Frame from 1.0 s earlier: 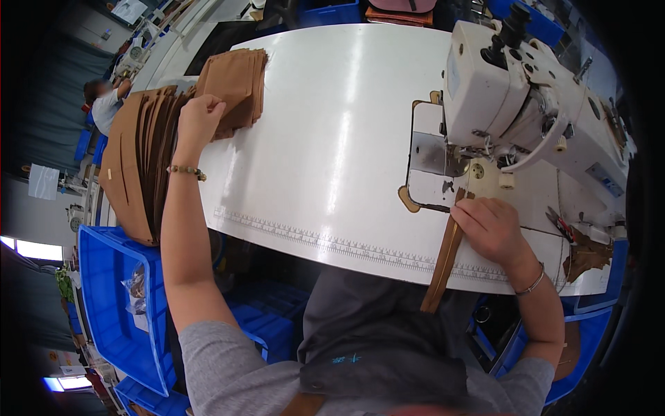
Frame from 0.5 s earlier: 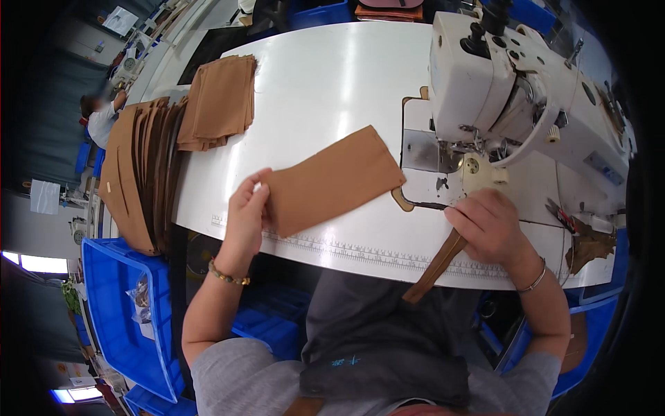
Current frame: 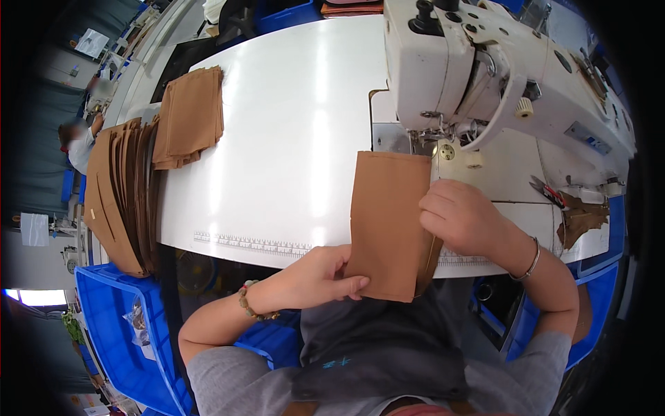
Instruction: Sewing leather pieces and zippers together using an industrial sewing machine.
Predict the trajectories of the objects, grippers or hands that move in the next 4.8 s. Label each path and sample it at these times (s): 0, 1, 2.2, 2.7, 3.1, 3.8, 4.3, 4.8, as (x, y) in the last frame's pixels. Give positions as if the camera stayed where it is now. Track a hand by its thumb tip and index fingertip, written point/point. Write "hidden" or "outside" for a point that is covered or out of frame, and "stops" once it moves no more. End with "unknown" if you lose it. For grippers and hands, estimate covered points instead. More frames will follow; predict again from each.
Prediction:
brown rectangular fabric piece: (389, 224) (417, 218) (429, 226) (433, 218) (431, 208) (435, 209) stops
brown zipper with gold teeth: (432, 245) (451, 235) (450, 232) (455, 216) (449, 249) (431, 313) (429, 218) (428, 217)
left hand: (368, 276)/(372, 261) (381, 188)/(389, 174) (407, 207)/(408, 164) (409, 192)/(410, 154) (390, 287)/(405, 270) (412, 222)/(417, 168) (409, 228)/(410, 177) (412, 231)/(410, 170)
right hand: (431, 228)/(423, 217) (431, 196)/(412, 175) (438, 192)/(425, 170) (444, 175)/(425, 158) (434, 261)/(418, 238) (424, 305)/(416, 272) (435, 197)/(424, 180) (433, 192)/(423, 171)

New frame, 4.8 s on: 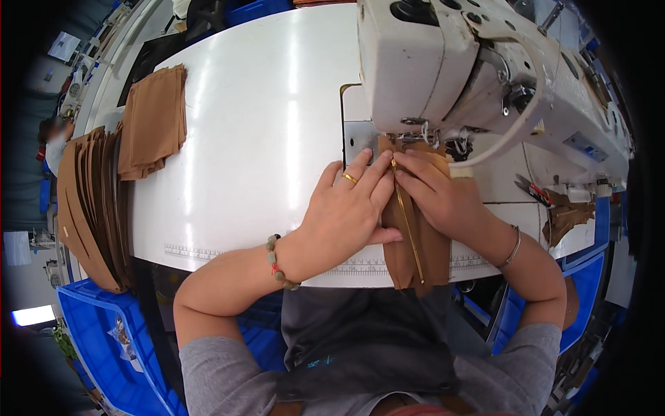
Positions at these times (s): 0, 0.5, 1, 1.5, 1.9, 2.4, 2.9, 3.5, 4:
brown zipper with gold teeth: (407, 220) (407, 222) (406, 223) (404, 217) (407, 217) (408, 212) (405, 208) (400, 211) (398, 209)
left hand: (391, 234)/(386, 172) (390, 233)/(386, 174) (391, 240)/(387, 175) (394, 237)/(384, 166) (399, 235)/(387, 166) (399, 231)/(389, 159) (389, 280)/(387, 268) (384, 277)/(404, 250) (385, 272)/(397, 254)
right hand: (412, 193)/(401, 172) (412, 197)/(400, 176) (412, 200)/(402, 178) (414, 203)/(400, 172) (417, 204)/(403, 171) (415, 197)/(404, 165) (419, 255)/(408, 237) (407, 299)/(403, 289) (404, 298)/(415, 283)

